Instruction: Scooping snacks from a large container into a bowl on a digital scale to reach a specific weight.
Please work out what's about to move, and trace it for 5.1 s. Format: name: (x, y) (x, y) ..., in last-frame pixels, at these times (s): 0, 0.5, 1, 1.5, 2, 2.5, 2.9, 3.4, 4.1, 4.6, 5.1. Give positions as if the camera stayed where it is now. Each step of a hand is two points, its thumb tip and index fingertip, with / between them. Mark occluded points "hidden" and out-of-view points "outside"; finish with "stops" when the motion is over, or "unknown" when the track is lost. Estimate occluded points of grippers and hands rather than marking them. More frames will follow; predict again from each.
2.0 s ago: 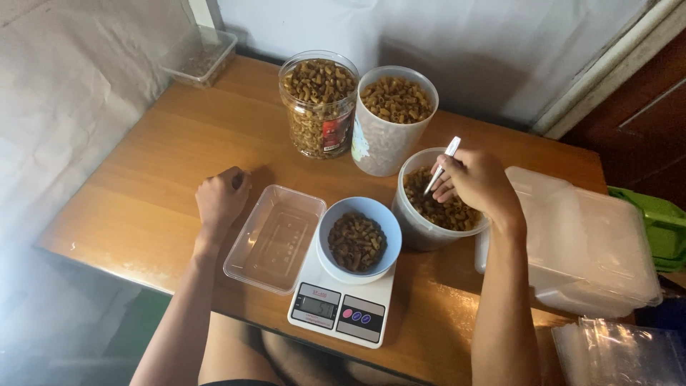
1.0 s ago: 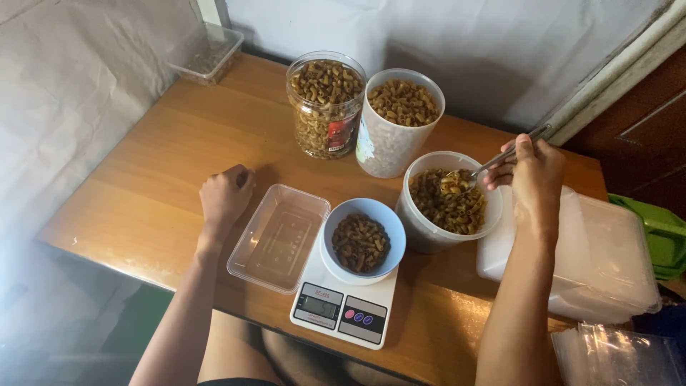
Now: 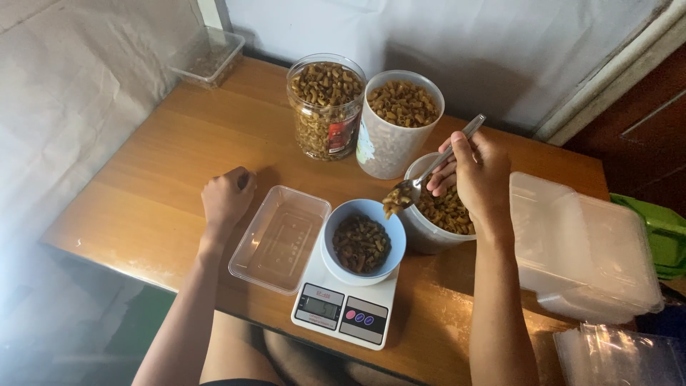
metal spoon: (436, 163) (435, 164) (425, 168) (423, 168) (441, 157) (394, 191) (390, 194) (505, 161) (464, 170) (491, 164) (442, 170)
right hand: (459, 134)/(442, 152) (459, 135)/(442, 152) (444, 138)/(428, 156) (441, 139)/(425, 158) (469, 130)/(445, 146) (404, 161)/(402, 183) (397, 165)/(395, 187) (530, 136)/(511, 152) (478, 153)/(462, 166) (520, 140)/(500, 153) (463, 139)/(446, 157)

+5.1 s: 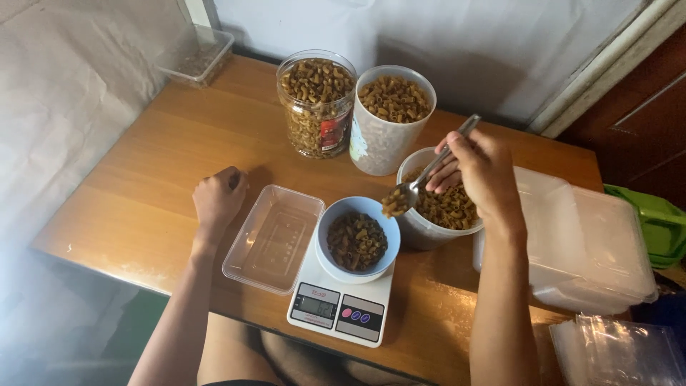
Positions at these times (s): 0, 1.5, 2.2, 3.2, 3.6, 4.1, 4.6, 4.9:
metal spoon: (432, 165) (473, 157) (457, 163) (485, 148) (440, 161) (468, 162) (462, 159) (434, 158)
right hand: (452, 133)/(436, 152) (492, 136)/(476, 146) (483, 140)/(467, 153) (512, 126)/(492, 142) (440, 150)/(430, 164) (492, 140)/(476, 153) (487, 131)/(469, 146) (457, 132)/(442, 149)

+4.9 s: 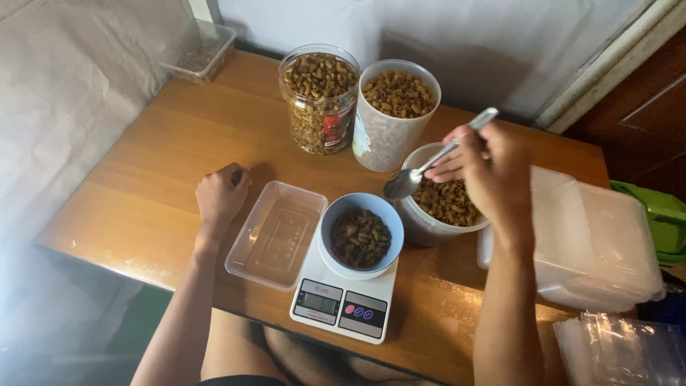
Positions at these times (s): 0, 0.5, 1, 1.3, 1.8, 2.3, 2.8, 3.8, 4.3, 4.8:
metal spoon: (439, 154) (494, 146) (444, 158) (472, 156) (485, 156) (459, 155) (433, 161) stops
right hand: (463, 128)/(448, 145) (525, 121)/(503, 141) (449, 144)/(438, 157) (481, 141)/(467, 154) (509, 132)/(492, 148) (485, 126)/(469, 142) (455, 131)/(441, 147) (448, 133)/(434, 150) stops

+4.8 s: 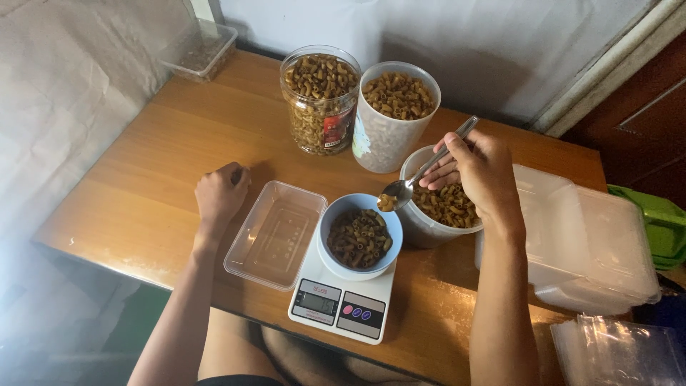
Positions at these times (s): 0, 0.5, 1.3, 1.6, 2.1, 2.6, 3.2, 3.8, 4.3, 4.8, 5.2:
metal spoon: (429, 164) (467, 158) (463, 189) stops
light blue bowl: (361, 235) (361, 235) (361, 235) (361, 235) (360, 235) (351, 227) (321, 235) (284, 233) (269, 238) (270, 229) (274, 206)
clear rectangular plastic container: (275, 235) (275, 235) (275, 235) (275, 235) (275, 235) (275, 235) (275, 235) (266, 242) (264, 250) (262, 247) (267, 244)
left hand: (249, 171)/(243, 176) (248, 172)/(242, 178) (239, 169)/(240, 182) (232, 169)/(239, 181) (232, 167)/(238, 182) (234, 169)/(235, 179) (249, 179)/(256, 172) (253, 182)/(259, 179) (255, 179)/(255, 193) (253, 181)/(245, 202) (252, 182)/(242, 202)
right hand: (451, 133)/(435, 151) (492, 131)/(477, 145) (501, 208)/(550, 192) (370, 275)/(421, 243) (315, 259)/(390, 222) (302, 255)/(371, 209) (276, 267)/(319, 209) (256, 276)/(269, 200) (262, 274)/(235, 203) (270, 256)/(227, 197) (282, 230)/(230, 180)

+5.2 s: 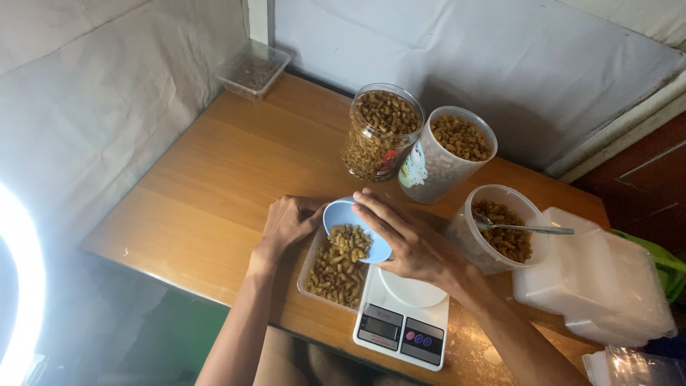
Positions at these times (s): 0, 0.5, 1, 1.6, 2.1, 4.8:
light blue bowl: (358, 231) (370, 198) (426, 251) (435, 263) stops
clear rectangular plastic container: (334, 266) (341, 258) (341, 258) (349, 260) (338, 261) hidden
left hand: (329, 205)/(315, 223) (329, 206)/(320, 220) (330, 205)/(328, 206) (316, 247)/(316, 234) (295, 268)/(294, 260) unknown
right hand: (373, 255)/(350, 206) (387, 217)/(365, 202) (409, 283)/(462, 228) (434, 316)/(492, 278) (474, 331)/(491, 320) (683, 336)/outside

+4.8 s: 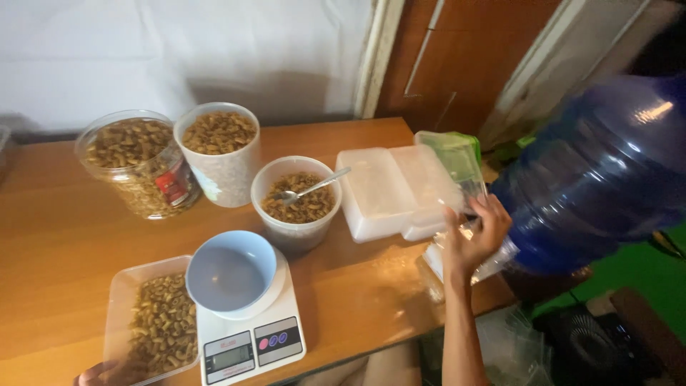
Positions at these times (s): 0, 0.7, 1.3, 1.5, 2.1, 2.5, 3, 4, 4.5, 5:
clear rectangular plastic container: hidden (160, 312) (148, 323) (148, 325) (125, 374) (102, 374) (102, 374) (102, 374) (102, 374) hidden
clear rectangular plastic lid: (456, 175) (128, 354) (143, 320) (143, 321) (121, 372) (119, 371) (122, 364) (106, 355) (109, 372) hidden
right hand: (440, 210)/(466, 204) outside (147, 382)/(151, 367) (148, 383)/(153, 366) outside (122, 367)/(108, 323) (115, 357)/(115, 311) (124, 341)/(117, 300) (103, 347)/(93, 311) (103, 356)/(77, 316)

